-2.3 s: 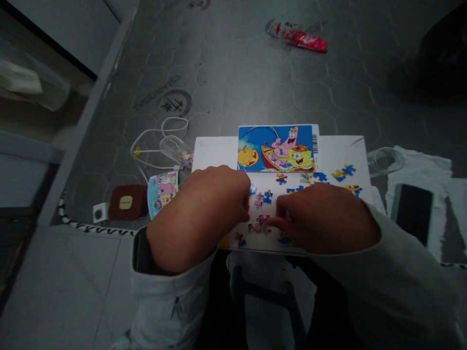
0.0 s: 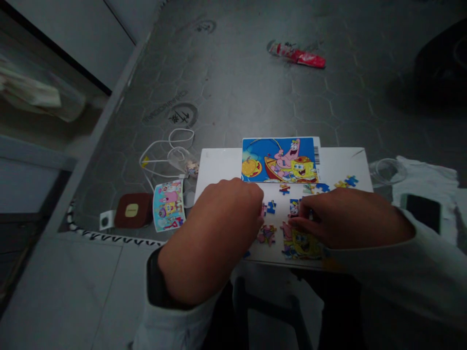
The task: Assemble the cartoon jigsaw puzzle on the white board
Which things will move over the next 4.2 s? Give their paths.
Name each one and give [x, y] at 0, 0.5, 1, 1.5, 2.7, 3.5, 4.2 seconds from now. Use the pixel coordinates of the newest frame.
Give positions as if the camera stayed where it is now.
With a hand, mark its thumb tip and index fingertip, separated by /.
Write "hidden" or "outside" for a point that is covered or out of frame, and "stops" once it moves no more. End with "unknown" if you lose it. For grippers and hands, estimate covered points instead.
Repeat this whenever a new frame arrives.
left hand: [253, 206]/[247, 215] [252, 208]/[245, 214] [250, 205]/[244, 213] [253, 205]/[244, 214] [252, 209]/[247, 218] [258, 213]/[259, 215] [265, 220]/[261, 214]
right hand: [295, 218]/[311, 223] [294, 218]/[312, 224] [290, 219]/[309, 223] [294, 219]/[311, 224] [287, 220]/[307, 223] [284, 219]/[309, 223] [297, 216]/[314, 222]

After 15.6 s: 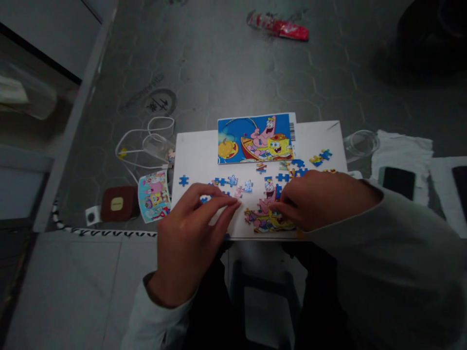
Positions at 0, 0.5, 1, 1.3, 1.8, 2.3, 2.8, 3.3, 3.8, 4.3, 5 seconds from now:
pink and blue puzzle piece: hidden [294, 174] [294, 174] [294, 174] [294, 174] [294, 174] [294, 174] [299, 174] [295, 171] [294, 170] [251, 176]
left hand: [232, 202]/[233, 200] [220, 167]/[215, 167] [220, 168]/[212, 166] [219, 162]/[214, 168] [212, 161]/[217, 167] [224, 163]/[221, 166] [223, 160]/[220, 166] [221, 157]/[222, 166] [221, 158]/[220, 165] [224, 158]/[224, 163] [234, 173]/[242, 182]

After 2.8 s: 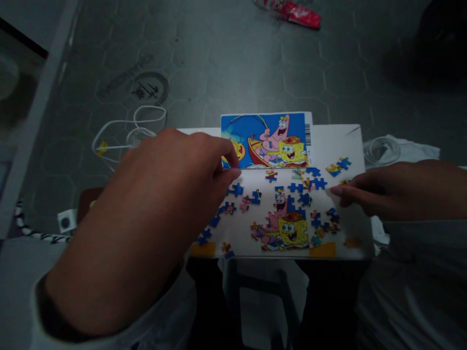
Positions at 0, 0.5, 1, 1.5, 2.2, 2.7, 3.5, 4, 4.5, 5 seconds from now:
pink and blue puzzle piece: [308, 184] [314, 185] [310, 181] [311, 180] [270, 195] [270, 193] [268, 197] [273, 198] [279, 205] hidden
left hand: [230, 167]/[223, 172] [228, 164]/[226, 171] [228, 165]/[224, 171] [232, 166]/[229, 169] [244, 185]/[252, 194] [240, 182]/[247, 192] [245, 191]/[250, 200] [249, 191]/[261, 199] [258, 201]/[265, 201] [255, 205]/[263, 202]
right hand: [326, 191]/[343, 202] [324, 187]/[323, 184] [310, 184]/[307, 178] [313, 184]/[314, 185] [283, 189]/[279, 195] [282, 190]/[279, 202] [272, 193]/[278, 197] [276, 201]/[283, 210] unknown

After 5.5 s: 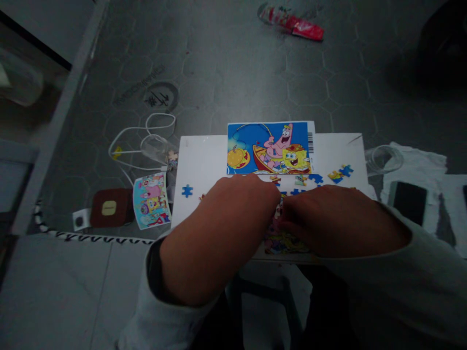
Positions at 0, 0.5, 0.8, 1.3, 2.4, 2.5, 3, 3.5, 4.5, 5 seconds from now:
pink puzzle piece: hidden hidden hidden hidden [256, 214] [258, 212] [271, 207] [268, 208] [258, 221] [261, 223]
right hand: [281, 218]/[290, 219] [281, 218]/[296, 224] [276, 218]/[294, 222] [281, 220]/[296, 226] [278, 225]/[283, 225] [277, 223]/[282, 222] [271, 212]/[276, 214] unknown

